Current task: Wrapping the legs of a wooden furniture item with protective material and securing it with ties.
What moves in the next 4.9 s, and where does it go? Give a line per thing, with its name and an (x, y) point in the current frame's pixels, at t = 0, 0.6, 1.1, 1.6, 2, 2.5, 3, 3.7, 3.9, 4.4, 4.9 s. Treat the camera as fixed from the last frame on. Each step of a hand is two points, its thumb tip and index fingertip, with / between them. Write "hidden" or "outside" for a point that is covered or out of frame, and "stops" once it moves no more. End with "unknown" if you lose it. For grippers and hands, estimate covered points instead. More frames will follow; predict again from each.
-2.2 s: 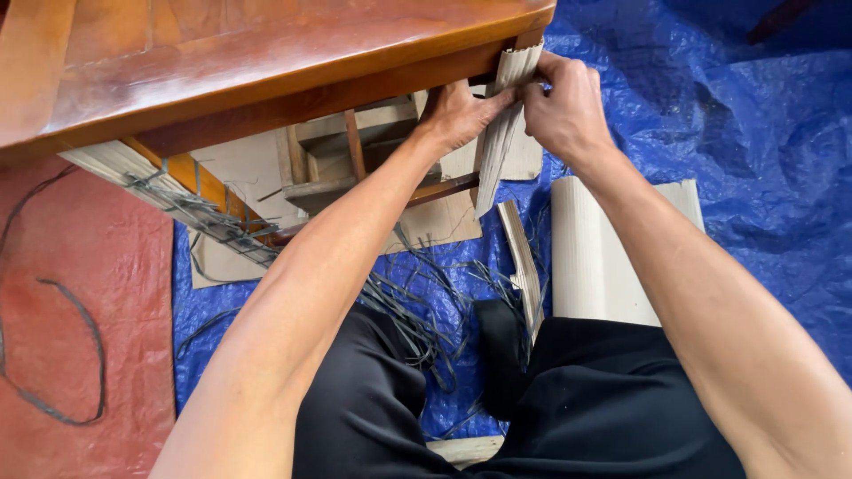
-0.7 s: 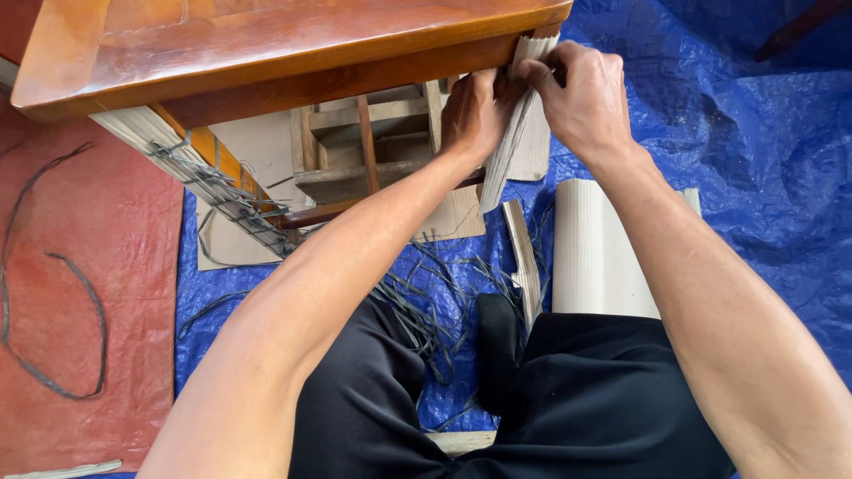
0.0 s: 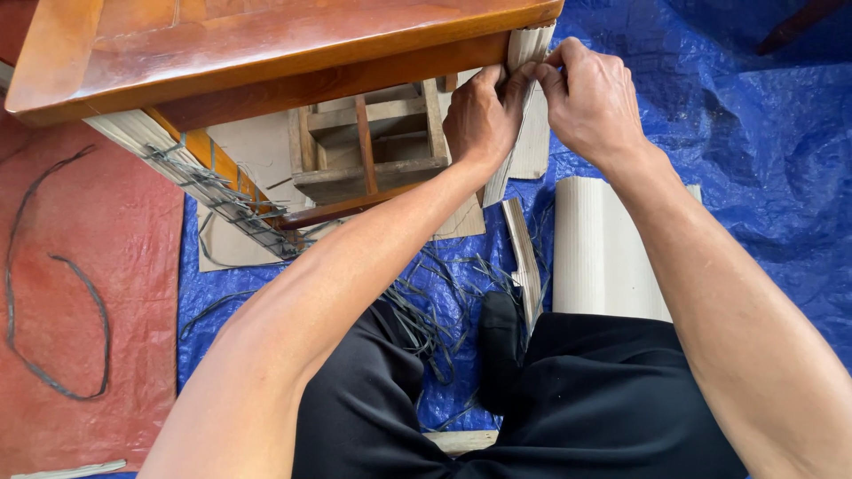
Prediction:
grey plastic tie: hidden hidden (541, 82) (494, 69) (507, 78) (519, 64) (520, 68) (523, 109) (529, 107) (525, 83) (541, 77)
left hand: (533, 67)/(511, 82) (525, 74)/(519, 86) (523, 107)/(513, 114) (519, 99)/(503, 111) (496, 86)/(499, 64) (494, 109)/(490, 115) (503, 94)/(517, 67) (520, 64)/(511, 110) (520, 66)/(512, 107) (510, 74)/(519, 92) (528, 82)/(527, 86)
right hand: (542, 66)/(554, 67) (536, 73)/(543, 74) (528, 82)/(533, 74) (519, 83)/(518, 71) (513, 84)/(511, 78) (516, 75)/(517, 81) (520, 82)/(526, 80) (524, 98)/(527, 91) (526, 94)/(531, 88) (531, 89)/(542, 90) (558, 67)/(563, 76)

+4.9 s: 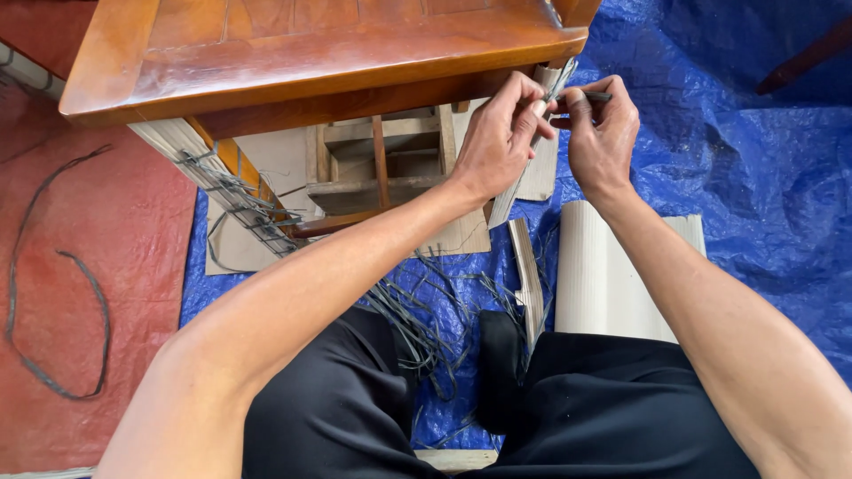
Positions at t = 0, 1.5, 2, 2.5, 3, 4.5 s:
grey plastic tie: (554, 98) (563, 118) (564, 104) (572, 106) (561, 104) (564, 101)
left hand: (543, 103)/(541, 107) (542, 95)/(532, 116) (547, 102)/(543, 113) (550, 103)/(546, 112) (549, 107)/(542, 114) (553, 113)/(555, 90)
right hand: (570, 90)/(575, 98) (545, 126)/(544, 113) (564, 111)/(574, 111) (574, 100)/(571, 103) (559, 103)/(558, 113) (558, 99)/(554, 108)

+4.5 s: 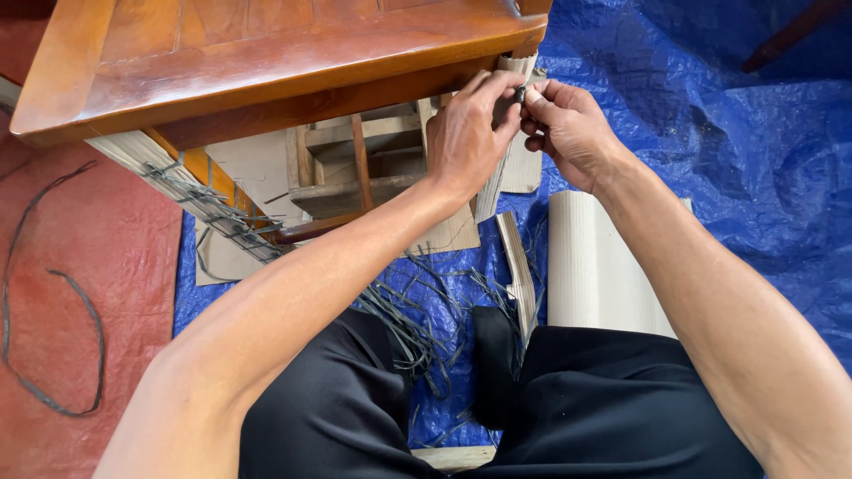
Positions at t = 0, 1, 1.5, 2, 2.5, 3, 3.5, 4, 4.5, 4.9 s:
grey plastic tie: hidden hidden hidden hidden hidden (487, 275) (496, 275) (519, 238) (529, 163) (495, 107)
left hand: (519, 105)/(520, 81) (507, 83)/(498, 79) (500, 87)/(498, 79) (428, 171)/(432, 170) (426, 177)/(426, 167) (398, 183)/(396, 171) (390, 181)/(387, 169) (383, 176)/(378, 164) (393, 172)/(389, 161) (450, 134)/(464, 100)
right hand: (526, 90)/(523, 99) (543, 95)/(543, 93) (557, 143)/(559, 142) (547, 205)/(551, 205) (450, 270)/(460, 271) (455, 294)/(465, 279) (495, 282)/(502, 286) (513, 246)/(508, 257) (532, 177)/(524, 182) (559, 121)/(551, 123)

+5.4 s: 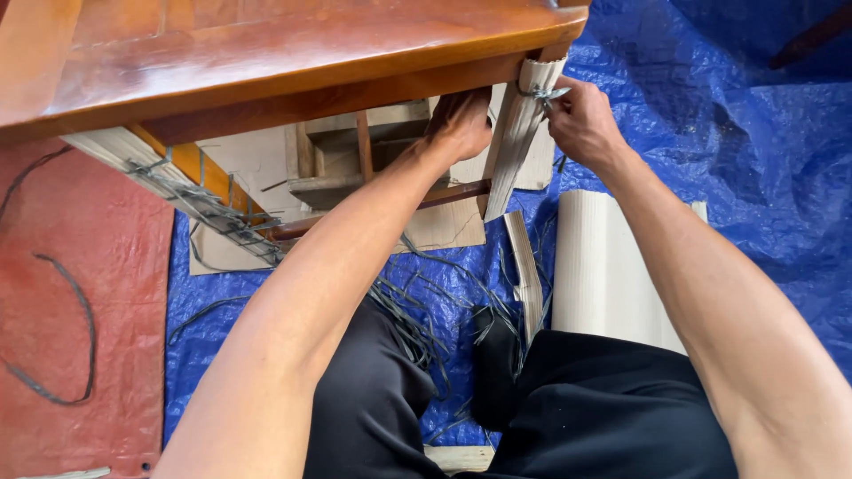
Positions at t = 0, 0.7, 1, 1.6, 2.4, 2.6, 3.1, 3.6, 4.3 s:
grey plastic tie: (560, 160) (503, 108) (524, 148) (519, 112) (514, 115) (510, 113) (498, 110) (518, 102) (521, 99)
left hand: (470, 116)/(484, 87) (491, 124)/(483, 112) (511, 145)/(481, 133) (515, 110)/(488, 103) (492, 113)/(493, 118) (488, 118)/(493, 116) (506, 134)/(498, 138) (504, 89)/(501, 106) (518, 88)/(506, 127)
right hand: (551, 102)/(539, 97) (553, 134)/(550, 143) (528, 153)/(532, 152) (524, 118)/(534, 124) (524, 108)/(528, 104) (521, 110)/(525, 103) (518, 111)/(515, 99) (523, 112)/(518, 102) (524, 117)/(522, 112)

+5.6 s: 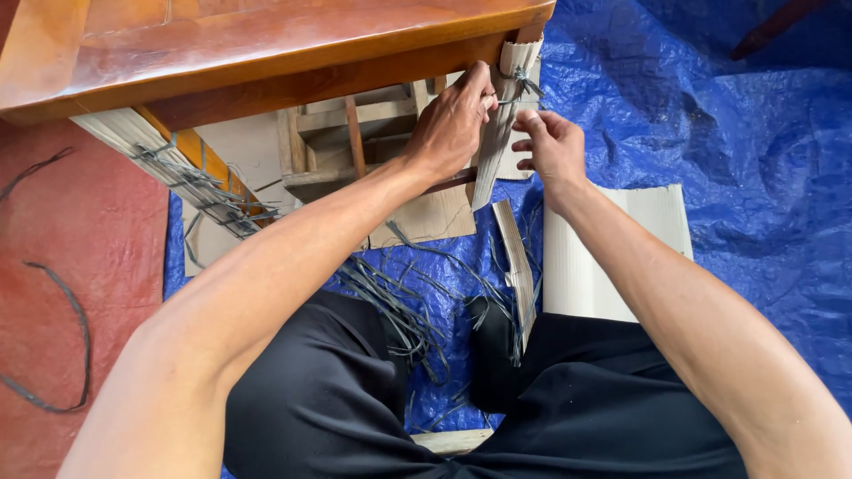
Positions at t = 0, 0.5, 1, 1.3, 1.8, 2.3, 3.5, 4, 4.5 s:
grey plastic tie: (507, 102) (513, 106) (540, 120) (537, 110) (514, 102) (516, 104) (528, 98) (530, 101) (517, 100)
left hand: (493, 95)/(487, 95) (491, 101)/(486, 98) (496, 112)/(493, 105) (517, 116)/(512, 109) (515, 111)/(505, 100) (502, 99)/(499, 103) (525, 91)/(517, 107) (520, 94)/(513, 103) (503, 88)/(495, 97)
right hand: (526, 110)/(517, 120) (533, 107)/(528, 114) (534, 111)/(535, 107) (528, 104)/(527, 97) (524, 101)/(522, 100) (524, 102)/(529, 106) (529, 106)/(538, 99) (544, 112)/(546, 108) (545, 126)/(557, 119)

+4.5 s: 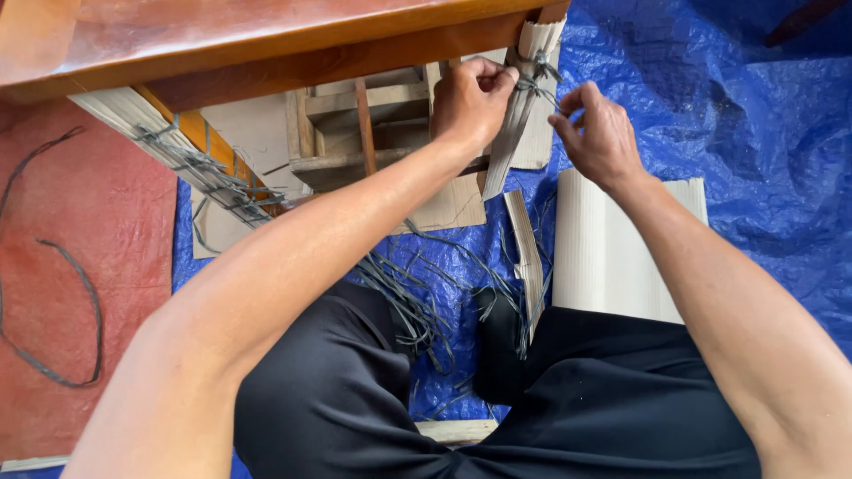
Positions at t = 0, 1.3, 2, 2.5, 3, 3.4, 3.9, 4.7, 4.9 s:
grey plastic tie: hidden (516, 233) (466, 172) (565, 195) (582, 203) (479, 105) (474, 105) (479, 120) (486, 124)
left hand: (515, 73)/(506, 83) (465, 116)/(463, 112) (482, 165)/(461, 163) (481, 100)/(475, 99) (482, 115)/(503, 106) (450, 107)/(462, 106) (434, 125)/(445, 135) (446, 155)/(458, 161) (474, 159)/(480, 165)
right hand: (557, 114)/(571, 106) (516, 221)/(516, 219) (485, 137)/(492, 137) (596, 150)/(577, 157) (549, 120)/(547, 123) (558, 127)/(556, 141) (515, 159)/(517, 154) (509, 130)/(510, 118) (502, 124)/(507, 112)

